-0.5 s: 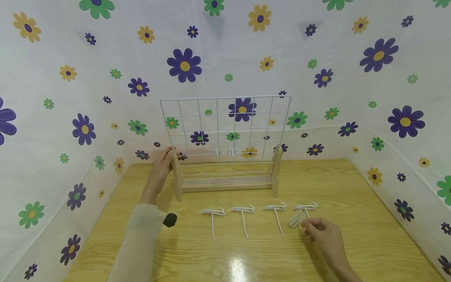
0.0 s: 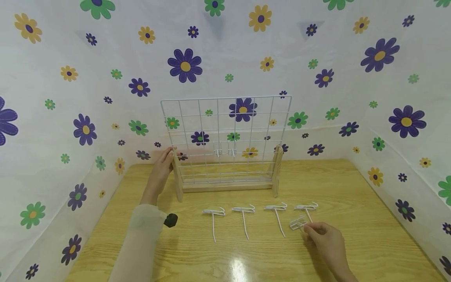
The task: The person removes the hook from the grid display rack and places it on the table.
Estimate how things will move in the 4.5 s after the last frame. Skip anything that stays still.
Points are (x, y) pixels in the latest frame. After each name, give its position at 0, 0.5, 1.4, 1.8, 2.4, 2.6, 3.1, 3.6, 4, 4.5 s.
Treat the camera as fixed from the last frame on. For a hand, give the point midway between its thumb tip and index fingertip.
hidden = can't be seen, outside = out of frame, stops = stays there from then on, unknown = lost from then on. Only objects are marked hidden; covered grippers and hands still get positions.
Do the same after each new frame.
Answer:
right hand: (304, 225) (304, 235) (302, 240) (302, 240) (294, 224) (289, 216) (271, 198) (255, 179) (244, 167) (234, 159)

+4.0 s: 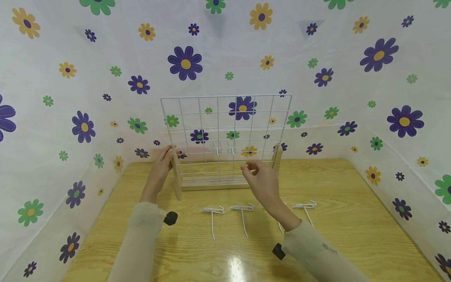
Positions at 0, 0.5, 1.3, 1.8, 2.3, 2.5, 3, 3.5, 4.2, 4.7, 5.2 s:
short white metal hook: (232, 150) (232, 150) (234, 149) (239, 146) (245, 144) (249, 144) (262, 149) (277, 159) (298, 175) (297, 195) (287, 208)
right hand: (244, 165) (234, 157) (236, 150) (244, 145) (250, 145) (255, 145) (268, 151) (282, 160) (303, 181) (302, 199) (294, 214)

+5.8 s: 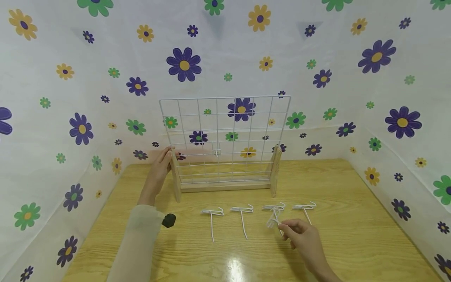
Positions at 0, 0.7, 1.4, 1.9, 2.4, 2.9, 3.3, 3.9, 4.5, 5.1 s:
short white metal hook: (274, 220) (265, 224) (264, 226) (263, 227) stops
right hand: (279, 223) (270, 226) (269, 232) (267, 240) (266, 242) (266, 243) (266, 240) (259, 217) (244, 190) (228, 166)

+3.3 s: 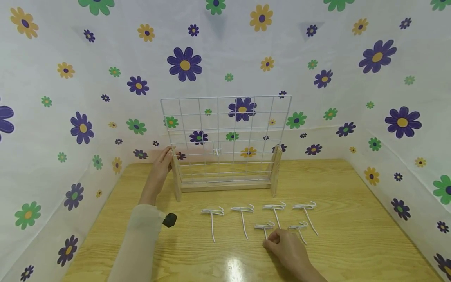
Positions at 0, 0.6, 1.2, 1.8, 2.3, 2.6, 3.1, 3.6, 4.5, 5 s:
short white metal hook: (217, 152) (217, 152) (217, 152) (217, 152) (217, 152) (217, 152) (217, 151) (222, 145) (235, 152) (245, 163)
right hand: (266, 239) (259, 216) (244, 189) (229, 166) (220, 158) (216, 156) (218, 151) (226, 145) (240, 151) (249, 164)

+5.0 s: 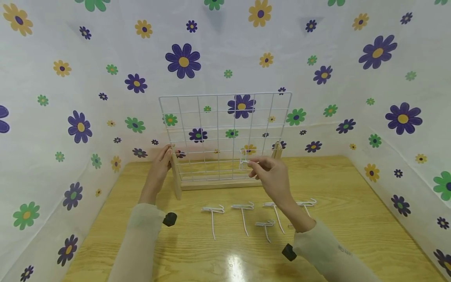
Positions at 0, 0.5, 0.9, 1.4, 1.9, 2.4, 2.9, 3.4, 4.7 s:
short white metal hook: (245, 161) (248, 175) (248, 186) (242, 202) (234, 218) (231, 223) (231, 224) (232, 225) (227, 221)
right hand: (249, 162) (254, 176) (253, 188) (248, 204) (239, 216) (237, 220) (238, 222) (239, 225) (230, 213)

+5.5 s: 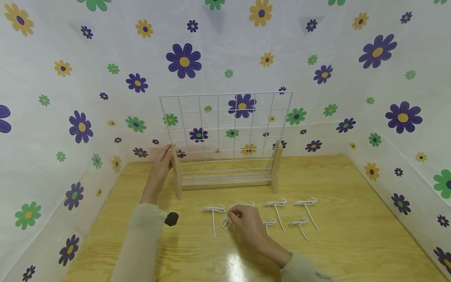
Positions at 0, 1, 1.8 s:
right hand: (229, 212) (237, 236) (249, 223)

